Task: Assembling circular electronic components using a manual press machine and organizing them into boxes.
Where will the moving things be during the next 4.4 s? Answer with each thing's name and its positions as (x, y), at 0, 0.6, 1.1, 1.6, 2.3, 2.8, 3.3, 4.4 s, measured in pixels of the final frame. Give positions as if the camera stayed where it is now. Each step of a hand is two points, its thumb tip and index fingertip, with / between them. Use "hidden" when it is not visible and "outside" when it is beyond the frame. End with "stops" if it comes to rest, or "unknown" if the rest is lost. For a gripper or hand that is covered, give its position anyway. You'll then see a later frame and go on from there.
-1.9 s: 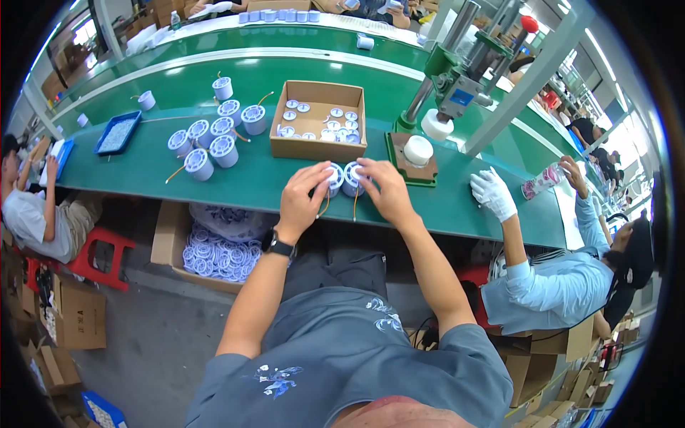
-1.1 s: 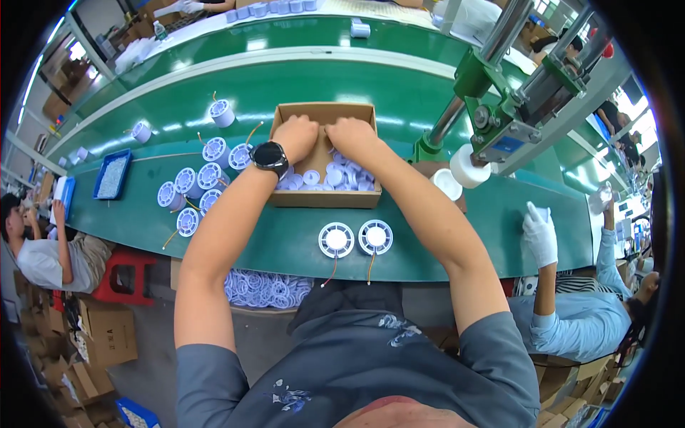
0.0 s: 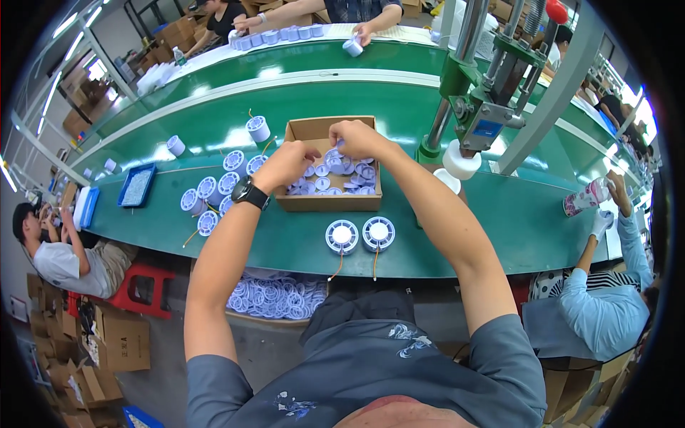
lavender cylindrical housing with wire: (258, 128) (258, 128) (258, 128) (258, 128) (258, 128) (258, 128) (324, 114) (264, 209)
left hand: (312, 167)/(318, 154) (297, 134)/(304, 126) (307, 149)/(313, 142) (326, 158)/(332, 153) (235, 366)/(236, 363) (269, 244)/(271, 234) (325, 104)/(315, 99) (267, 211)/(267, 186)
right hand: (340, 152)/(336, 146) (346, 171)/(338, 161) (351, 175)/(348, 170) (354, 167)/(352, 165) (341, 150)/(339, 144) (355, 174)/(347, 166) (385, 159)/(387, 139) (383, 174)/(378, 160)

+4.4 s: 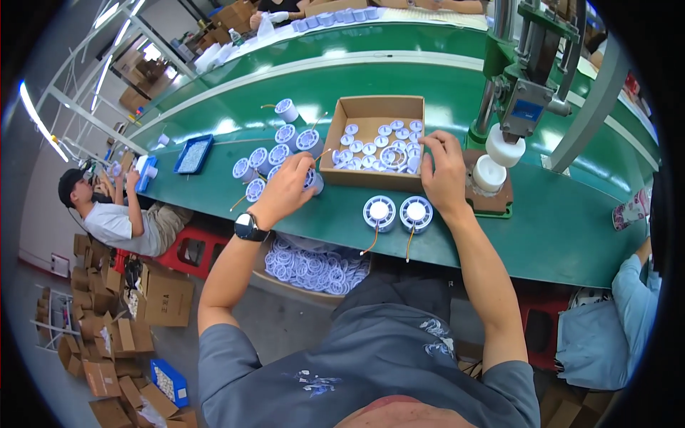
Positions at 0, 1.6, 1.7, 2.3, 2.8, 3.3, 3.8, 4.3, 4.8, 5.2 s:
left hand: (313, 183)/(313, 160) (313, 262)/(309, 256) (316, 272)/(310, 266) (335, 289)/(339, 292) (333, 293)/(336, 296) (325, 290)/(312, 284) (305, 265)/(288, 260) (327, 269)/(313, 269) (329, 269)/(326, 268) (319, 270)/(321, 265)
right hand: (429, 155)/(423, 141) (424, 147)/(422, 134) (423, 144)/(421, 131) (435, 160)/(430, 147) (433, 164)/(426, 152) (353, 279)/(341, 277) (345, 271)/(361, 264) (329, 272)/(350, 268) (325, 262)/(341, 258) (319, 267)/(335, 257)

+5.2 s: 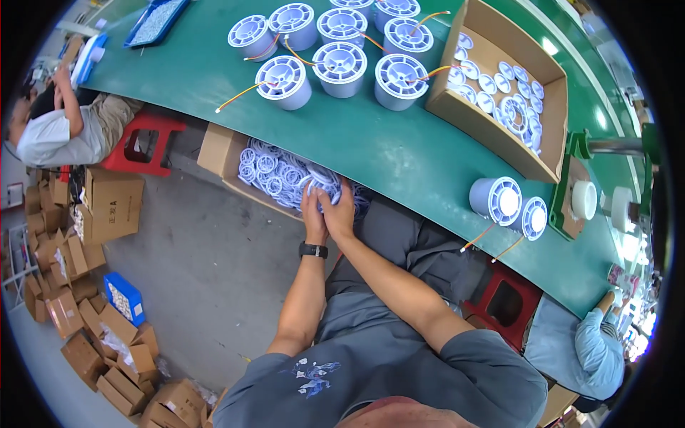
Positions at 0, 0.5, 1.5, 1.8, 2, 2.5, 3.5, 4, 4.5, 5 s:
bunch of lavender plastic rings: (323, 185) (315, 189) (578, 182) (575, 36) (524, 36) (505, 77) stops
bunch of lavender plastic rings: hidden hidden hidden hidden hidden hidden hidden hidden (310, 204) (313, 183)
left hand: (314, 189)/(314, 179) (303, 197)/(299, 184) (426, 110)/outside (534, 3)/outside (521, 19)/(501, 9) (517, 51)/(489, 38) (297, 176)/(292, 167) (332, 189)/(311, 184) (301, 197)/(313, 192) (298, 178)/(305, 168)
right hand: (319, 189)/(338, 176) (312, 204)/(332, 179) (499, 200)/(544, 74) (557, 24)/(554, 18) (514, 22)/(508, 25) (504, 40)/(487, 44) (337, 215)/(329, 199) (327, 182)/(342, 174) (305, 196)/(316, 192) (313, 179)/(312, 171)

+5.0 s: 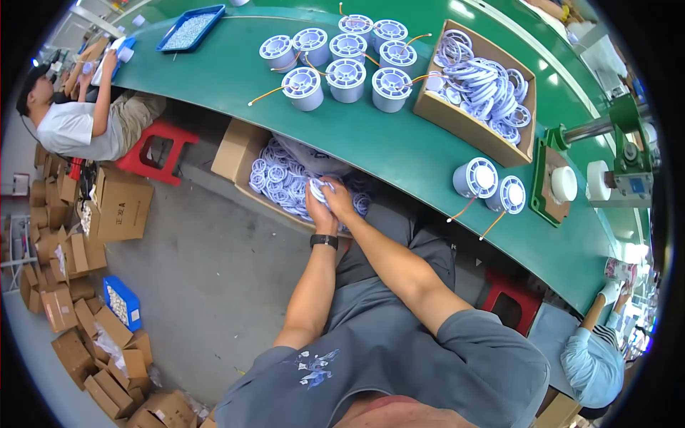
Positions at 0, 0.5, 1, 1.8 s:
bunch of lavender plastic rings: (320, 192) (267, 197) (444, 39) (461, 64)
left hand: (307, 186)/(313, 178) (278, 244)/(261, 195) (463, 4)/(477, 10) (466, 83)/(482, 48)
right hand: (321, 187)/(320, 181) (292, 243)/(290, 196) (473, 21)/(469, 24) (493, 106)/(484, 67)

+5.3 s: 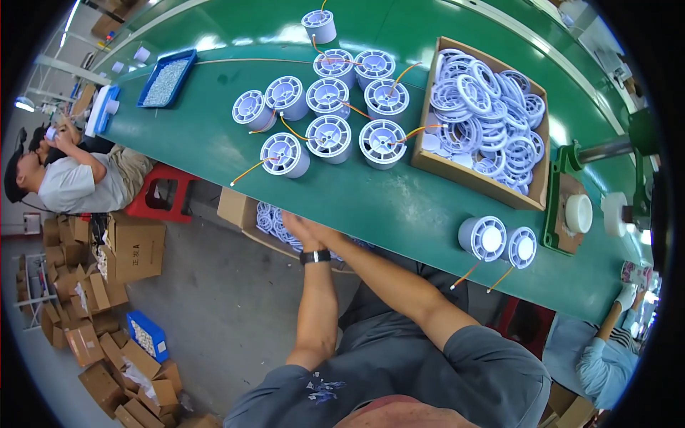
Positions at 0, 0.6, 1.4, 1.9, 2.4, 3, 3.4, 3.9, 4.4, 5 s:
handful of white round caps: hidden (363, 185) (482, 122) (483, 137) stops

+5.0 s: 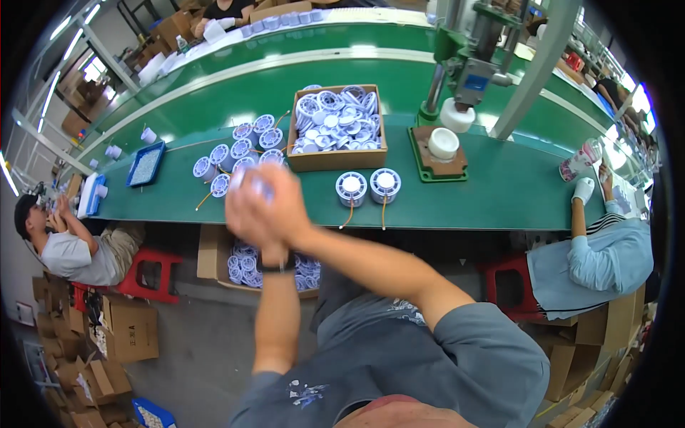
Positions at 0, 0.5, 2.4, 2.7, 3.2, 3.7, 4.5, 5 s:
handful of white round caps: (257, 187) (333, 117) (346, 138) stops
bunch of lavender plastic rings: hidden hidden hidden (324, 289) (322, 288) (273, 268) (328, 91) (334, 99)
left hand: (259, 186)/(250, 182) (323, 101)/(320, 108) (288, 271)/(283, 268) (303, 280)/(292, 288) (307, 278)/(313, 279) (274, 275)/(271, 273) (325, 80)/(328, 81) (326, 100)/(323, 87)
right hand: (252, 190)/(255, 177) (331, 104)/(332, 107) (313, 275)/(311, 273) (314, 276)/(315, 270) (311, 287)/(315, 281) (272, 275)/(269, 262) (326, 78)/(332, 78) (340, 111)/(344, 89)

